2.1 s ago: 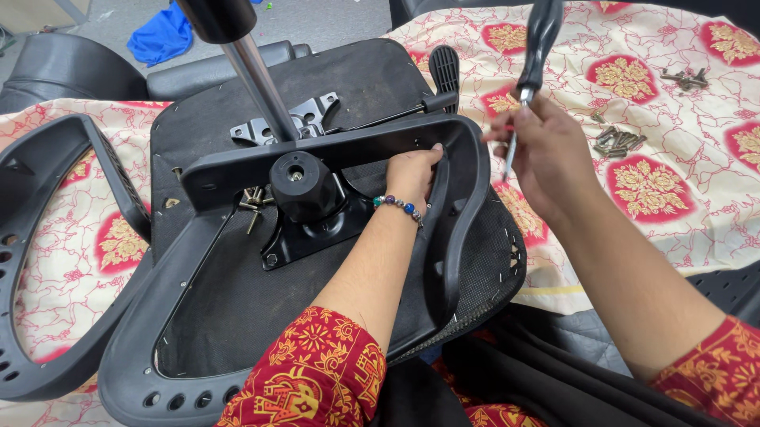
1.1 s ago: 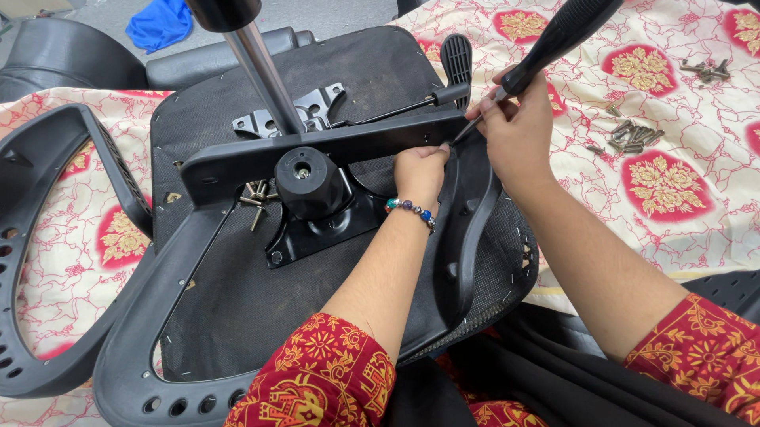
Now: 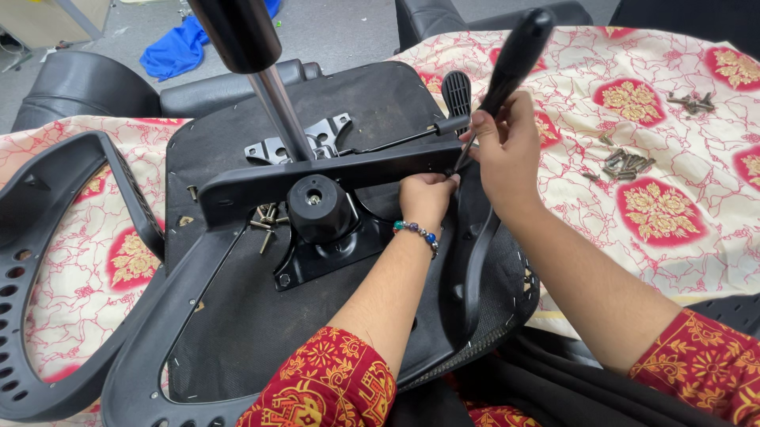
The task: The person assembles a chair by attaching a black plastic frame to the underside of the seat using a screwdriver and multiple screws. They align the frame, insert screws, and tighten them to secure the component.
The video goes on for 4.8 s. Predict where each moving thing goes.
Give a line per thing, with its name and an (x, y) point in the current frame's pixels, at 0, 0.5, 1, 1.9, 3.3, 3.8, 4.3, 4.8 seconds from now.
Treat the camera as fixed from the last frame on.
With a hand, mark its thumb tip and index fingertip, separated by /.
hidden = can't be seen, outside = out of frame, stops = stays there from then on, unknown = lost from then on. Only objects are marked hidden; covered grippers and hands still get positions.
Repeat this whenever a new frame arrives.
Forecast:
black-handled screwdriver: (501, 85) (518, 91) (505, 86) (500, 92) (537, 109) (529, 102) (524, 100) (538, 107)
right hand: (478, 110)/(488, 107) (493, 101)/(484, 109) (479, 103)/(483, 102) (478, 110)/(467, 110) (503, 116)/(519, 101) (503, 119)/(507, 104) (490, 116)/(508, 109) (500, 117)/(529, 98)

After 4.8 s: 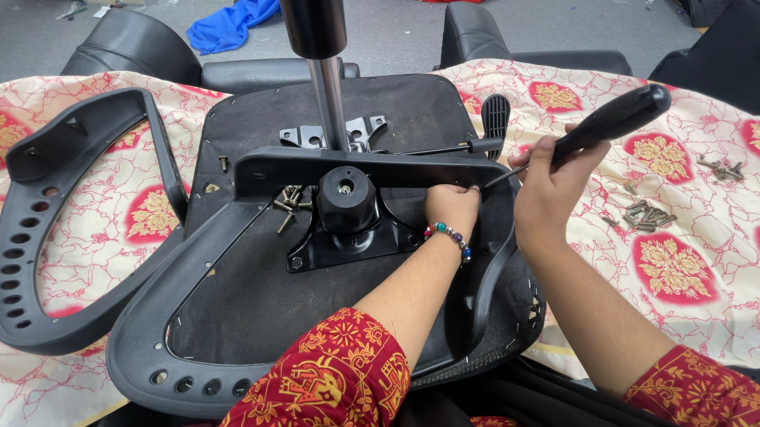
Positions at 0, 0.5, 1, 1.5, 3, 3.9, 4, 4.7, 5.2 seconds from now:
black-handled screwdriver: (584, 134) (582, 128) (569, 126) (566, 111) (588, 120) (575, 111) (568, 110) (559, 113) (554, 107)
right hand: (545, 137)/(577, 124) (539, 142)/(570, 125) (529, 134)/(544, 124) (528, 124)/(531, 124) (559, 128)/(570, 118) (545, 125)/(553, 115) (541, 123)/(545, 113) (520, 125)/(525, 124) (522, 127)/(515, 108)

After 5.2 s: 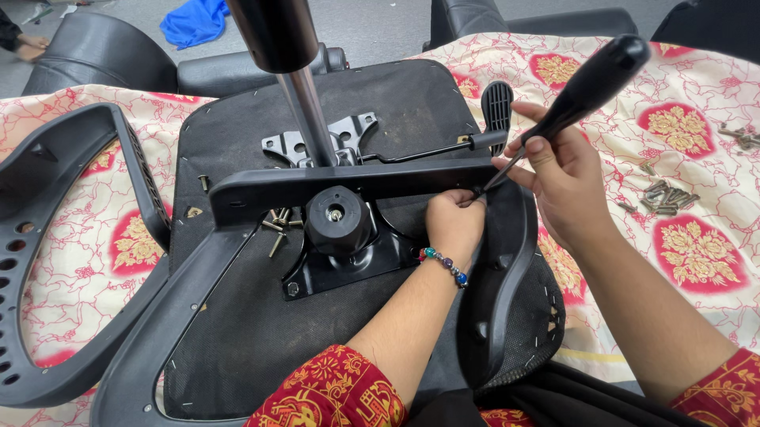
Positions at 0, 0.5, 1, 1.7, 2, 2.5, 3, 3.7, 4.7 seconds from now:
black-handled screwdriver: (563, 113) (569, 114) (543, 110) (549, 101) (544, 101) (538, 102) (548, 93) (541, 91) (525, 96)
right hand: (527, 137)/(518, 115) (560, 131)/(532, 129) (544, 129)/(518, 128) (553, 115)/(520, 121) (568, 106)/(510, 129) (557, 110)/(507, 130) (546, 109)/(524, 109) (553, 100)/(508, 118) (544, 105)/(494, 124)

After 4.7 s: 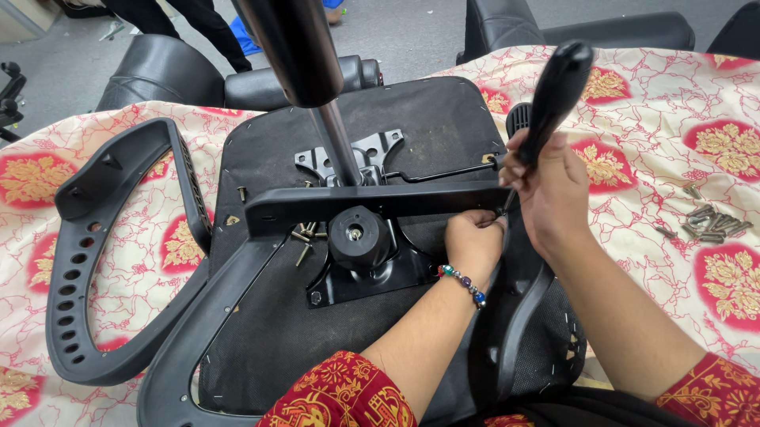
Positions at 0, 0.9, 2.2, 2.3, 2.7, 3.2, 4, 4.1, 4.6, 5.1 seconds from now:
black-handled screwdriver: (544, 121) (569, 120) (555, 115) (552, 115) (586, 110) (597, 121) (610, 125) (611, 126) (592, 124) (652, 139)
black plastic armrest frame: (385, 199) (386, 199) (387, 199) (387, 198) (386, 199) (387, 199) (399, 202) stops
left hand: (504, 218)/(498, 215) (504, 220)/(498, 215) (505, 211)/(505, 218) (505, 211)/(504, 218) (505, 211)/(504, 217) (504, 208)/(501, 218) (521, 225)/(515, 225) (520, 221)/(514, 223) (527, 220)/(514, 223) (515, 225)/(514, 224)
right hand: (562, 131)/(512, 147) (580, 134)/(538, 140) (578, 129)/(535, 143) (566, 135)/(531, 146) (558, 134)/(552, 141) (554, 149)/(561, 133) (568, 161)/(606, 139) (576, 156)/(602, 141) (575, 156)/(580, 138) (620, 167)/(626, 146)

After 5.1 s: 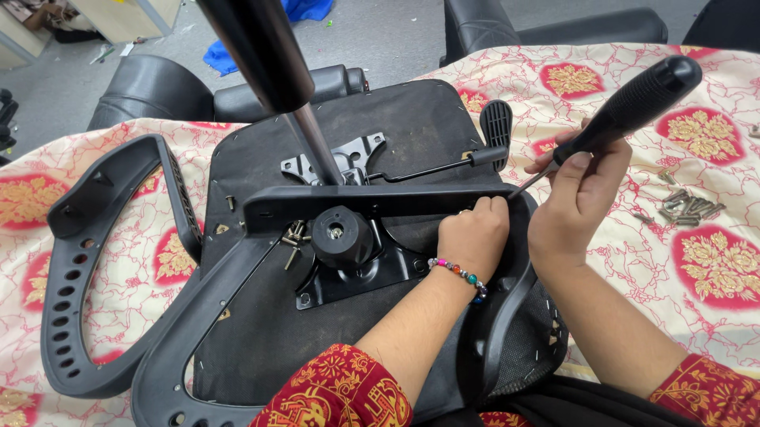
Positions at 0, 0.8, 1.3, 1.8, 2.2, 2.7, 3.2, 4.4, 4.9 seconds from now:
black-handled screwdriver: (606, 126) (592, 121) (593, 119) (590, 120) (589, 120) (589, 121) (582, 126) (561, 147) (560, 154)
black plastic armrest frame: (380, 200) (382, 198) (383, 197) (384, 198) (384, 198) (384, 198) (383, 203) (369, 214) (369, 214)
left hand: (492, 216)/(492, 215) (503, 213)/(498, 215) (503, 212)/(498, 216) (506, 211)/(501, 216) (503, 213)/(499, 215) (503, 210)/(497, 214) (481, 216)/(477, 214) (320, 235)/(317, 239) (317, 246)/(314, 240)
right hand: (579, 153)/(584, 133) (568, 148)/(567, 141) (566, 147)/(567, 141) (565, 148)/(567, 142) (565, 148)/(568, 142) (565, 148)/(568, 142) (560, 152)/(563, 145) (554, 160)/(562, 144) (562, 165)/(565, 148)

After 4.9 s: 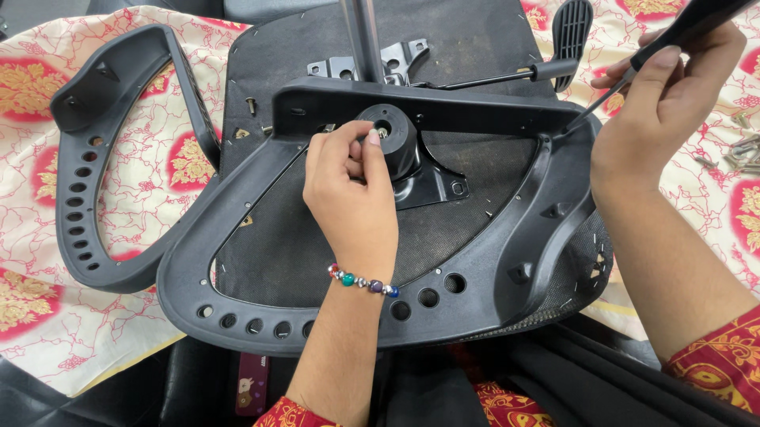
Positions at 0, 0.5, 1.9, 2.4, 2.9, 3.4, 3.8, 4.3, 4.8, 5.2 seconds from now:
black-handled screwdriver: (665, 45) (674, 38) (685, 34) (648, 58) (666, 66) (659, 82) (657, 84) (636, 81) (623, 88) (614, 98)
black plastic armrest frame: (425, 109) (425, 109) (405, 95) (408, 100) (412, 102) (412, 100) stops
left hand: (372, 134)/(369, 125) (525, 167)/(519, 164) (526, 138)/(510, 138) (514, 170)/(504, 169) (514, 175)/(502, 177) (511, 172)/(502, 177) (508, 171)/(502, 177) (503, 168)/(496, 174) (502, 168)/(497, 174) (499, 174)/(498, 173)
right hand: (666, 58)/(674, 36) (660, 51)/(670, 43) (641, 60)/(660, 49) (608, 87)/(630, 76) (613, 99)/(658, 72) (594, 112)/(635, 89) (591, 113)/(629, 102) (576, 112)/(621, 90) (563, 118)/(602, 104) (544, 123)/(619, 89)

